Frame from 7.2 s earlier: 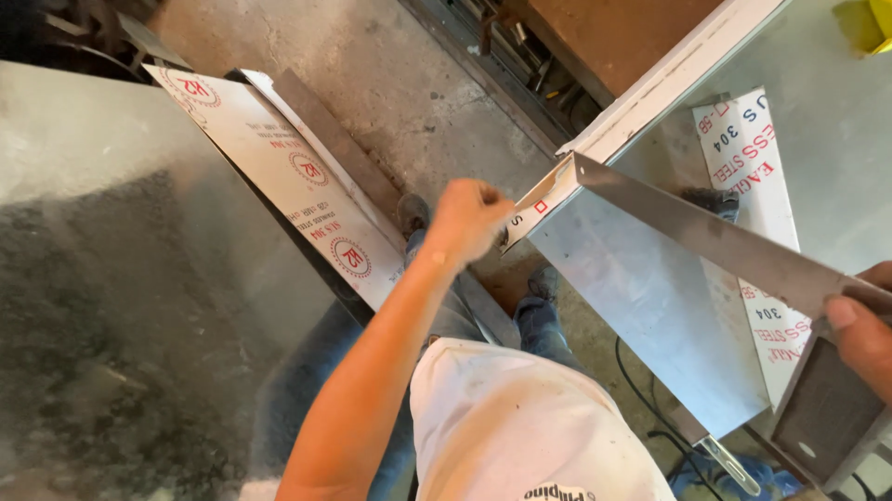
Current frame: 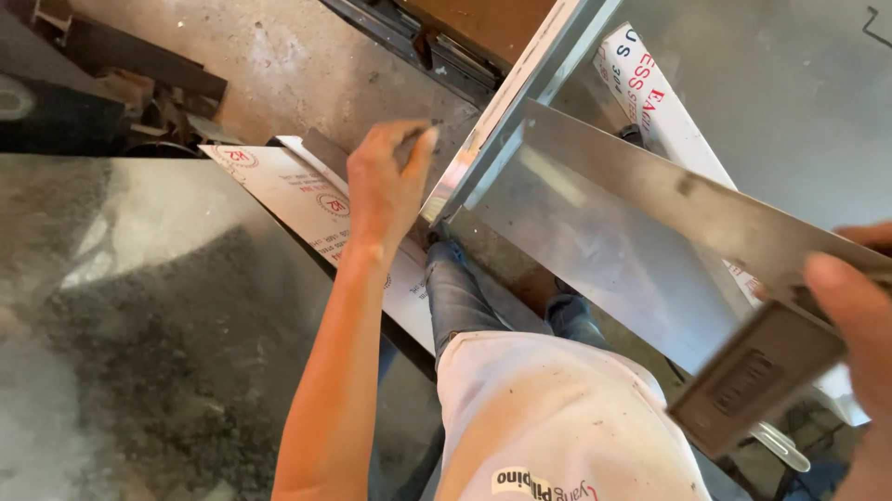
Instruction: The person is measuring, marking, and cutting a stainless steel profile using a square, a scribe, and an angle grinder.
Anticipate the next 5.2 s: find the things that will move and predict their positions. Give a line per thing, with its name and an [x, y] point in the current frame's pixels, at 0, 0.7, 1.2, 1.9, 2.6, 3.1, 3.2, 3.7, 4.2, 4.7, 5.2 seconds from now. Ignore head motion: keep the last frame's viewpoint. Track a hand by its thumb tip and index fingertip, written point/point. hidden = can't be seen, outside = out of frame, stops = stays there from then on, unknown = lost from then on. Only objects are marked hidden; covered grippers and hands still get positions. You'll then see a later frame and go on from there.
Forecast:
Stanley steel try square: [739, 234] [525, 234] [373, 222] [349, 233] [342, 231] [346, 232] [349, 235] [391, 283] [472, 306] [470, 289] [472, 291]
metal scribe with loop handle: hidden [598, 222] [566, 242] [645, 272] [643, 298] [631, 295] [621, 280] [526, 235] [443, 195] stops
left hand: [432, 135]/[425, 124] [413, 224]/[371, 187] [429, 220]/[422, 222] [436, 228]/[430, 229] [442, 228]/[436, 222] [442, 231]/[437, 225] [442, 230]/[438, 224] [448, 231]/[446, 222] [444, 243]/[443, 218] stops
right hand: [826, 270]/[841, 259] [552, 251]/[558, 244] [519, 188]/[516, 200] [624, 239]/[628, 257] [622, 270]/[625, 287] [621, 273]/[603, 280] [607, 261]/[588, 263] [458, 167]/[459, 163] [443, 174]/[449, 171] [443, 183]/[445, 179] [444, 188]/[444, 178]

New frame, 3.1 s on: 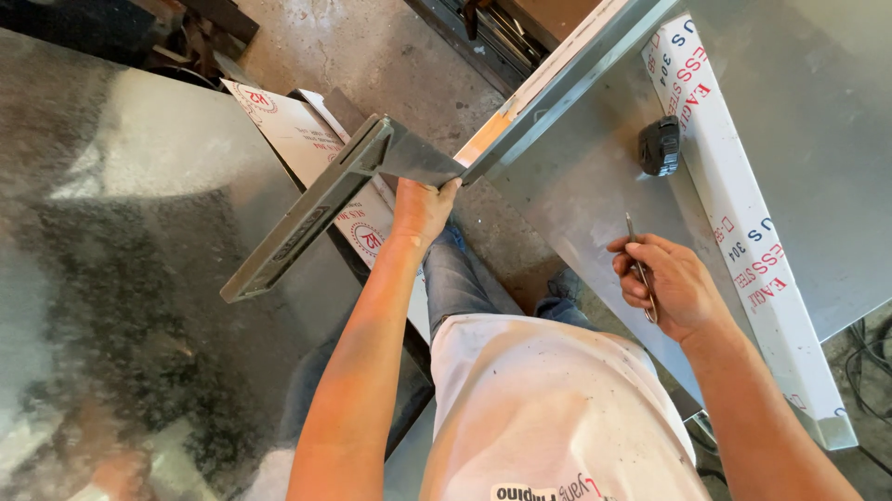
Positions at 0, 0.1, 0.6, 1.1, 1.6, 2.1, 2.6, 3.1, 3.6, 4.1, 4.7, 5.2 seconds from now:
Stanley steel try square: [362, 164] [364, 168] [398, 225] [481, 252] [483, 233] [484, 236] [474, 230] [355, 121] [368, 71] [382, 83] stops
metal scribe with loop handle: [640, 269] [633, 251] [547, 193] [469, 140] [462, 144] [465, 140] [472, 59] [389, 85] [380, 56] [497, 18] [487, 115] [483, 135]
left hand: [459, 182]/[455, 175] [460, 181]/[456, 174] [466, 182]/[465, 173] [461, 190]/[465, 165] [456, 188]/[462, 162] [458, 186]/[460, 163] [454, 181]/[457, 161] [453, 163]/[444, 139] [449, 160]/[444, 150] [451, 163]/[446, 154] [453, 167]/[447, 161] [452, 166]/[444, 162]
right hand: [635, 245]/[614, 251] [624, 230]/[602, 232] [495, 103]/[496, 101] [473, 119]/[480, 118] [471, 129]/[474, 125] [472, 133]/[473, 124] [467, 81]/[472, 65] [381, 108]/[367, 102] [373, 89]/[380, 93] [500, 11]/[510, 36] [484, 120]/[484, 115] [484, 133]/[489, 133]

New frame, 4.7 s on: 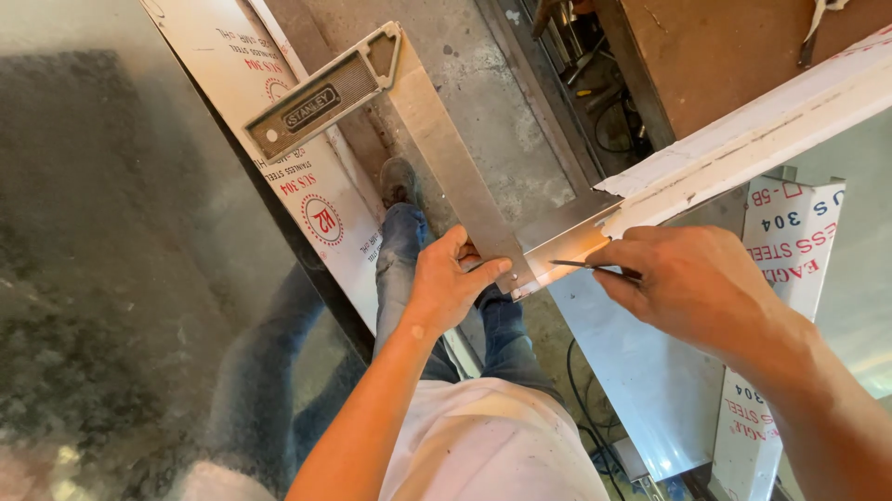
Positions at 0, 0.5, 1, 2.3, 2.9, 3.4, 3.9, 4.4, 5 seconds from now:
Stanley steel try square: [422, 117] [424, 117] [424, 117] [416, 118] [416, 119] [416, 117] [418, 123] [478, 254] outside
metal scribe with loop handle: [599, 267] [573, 269] [556, 267] [540, 263] [546, 263] [551, 264] [577, 179] [652, 361] outside
left hand: [504, 264]/[494, 246] [505, 265]/[491, 248] [505, 265]/[493, 245] [503, 267]/[486, 253] [502, 267]/[484, 254] [501, 267]/[483, 255] [494, 266]/[480, 251] [535, 419]/[528, 386] [547, 364]/[527, 347]
right hand: [595, 276]/[591, 261] [579, 274]/[579, 265] [570, 271]/[564, 264] [557, 258]/[562, 255] [550, 228]/[561, 223] [562, 265]/[565, 259] [562, 194]/[567, 173] [638, 375]/[609, 365] [871, 474]/[836, 475]

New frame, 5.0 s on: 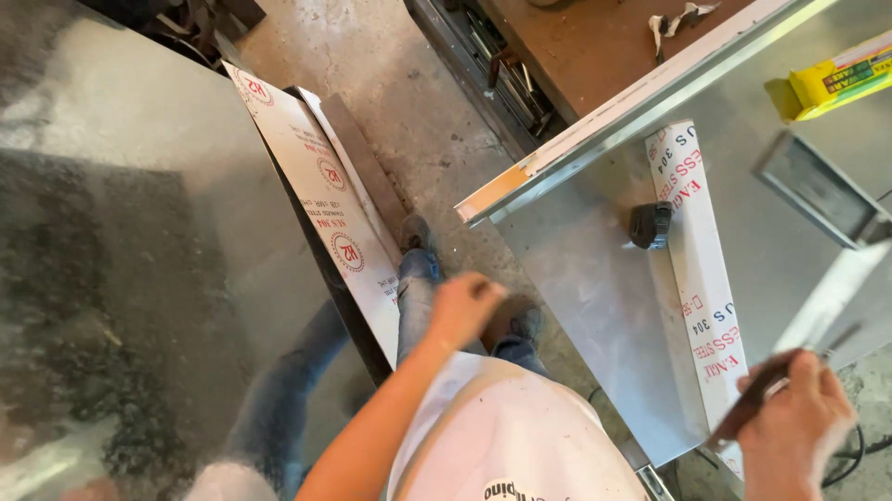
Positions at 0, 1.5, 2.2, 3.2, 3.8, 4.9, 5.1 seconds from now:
Stanley steel try square: [853, 257] [818, 163] [820, 173] [820, 173] [820, 173] [820, 173] hidden
metal scribe with loop handle: [829, 351] [802, 220] [809, 238] [809, 238] [809, 238] [809, 238] hidden
left hand: [503, 290]/[491, 287] [474, 120]/[468, 112] [667, 341]/[674, 330] [804, 391]/[788, 328] [762, 376]/[754, 322] outside outside
right hand: [807, 359]/[780, 369] [781, 222]/[769, 237] outside outside outside unknown

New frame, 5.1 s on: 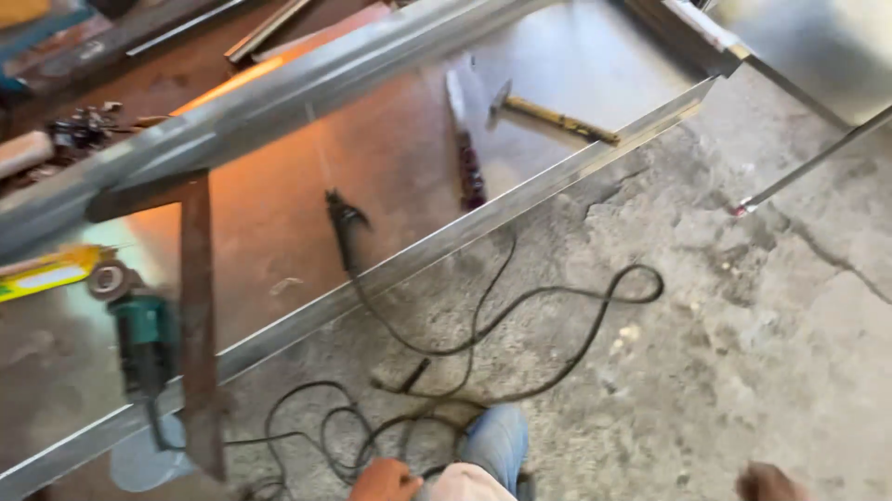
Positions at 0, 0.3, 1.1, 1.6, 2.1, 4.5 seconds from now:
teal angle grinder: hidden hidden outside outside outside [833, 84]
left hand: [418, 484]/[404, 483] [522, 344]/[513, 347] [523, 89]/[479, 103] [533, 90]/[486, 109] [531, 91]/[480, 101] outside

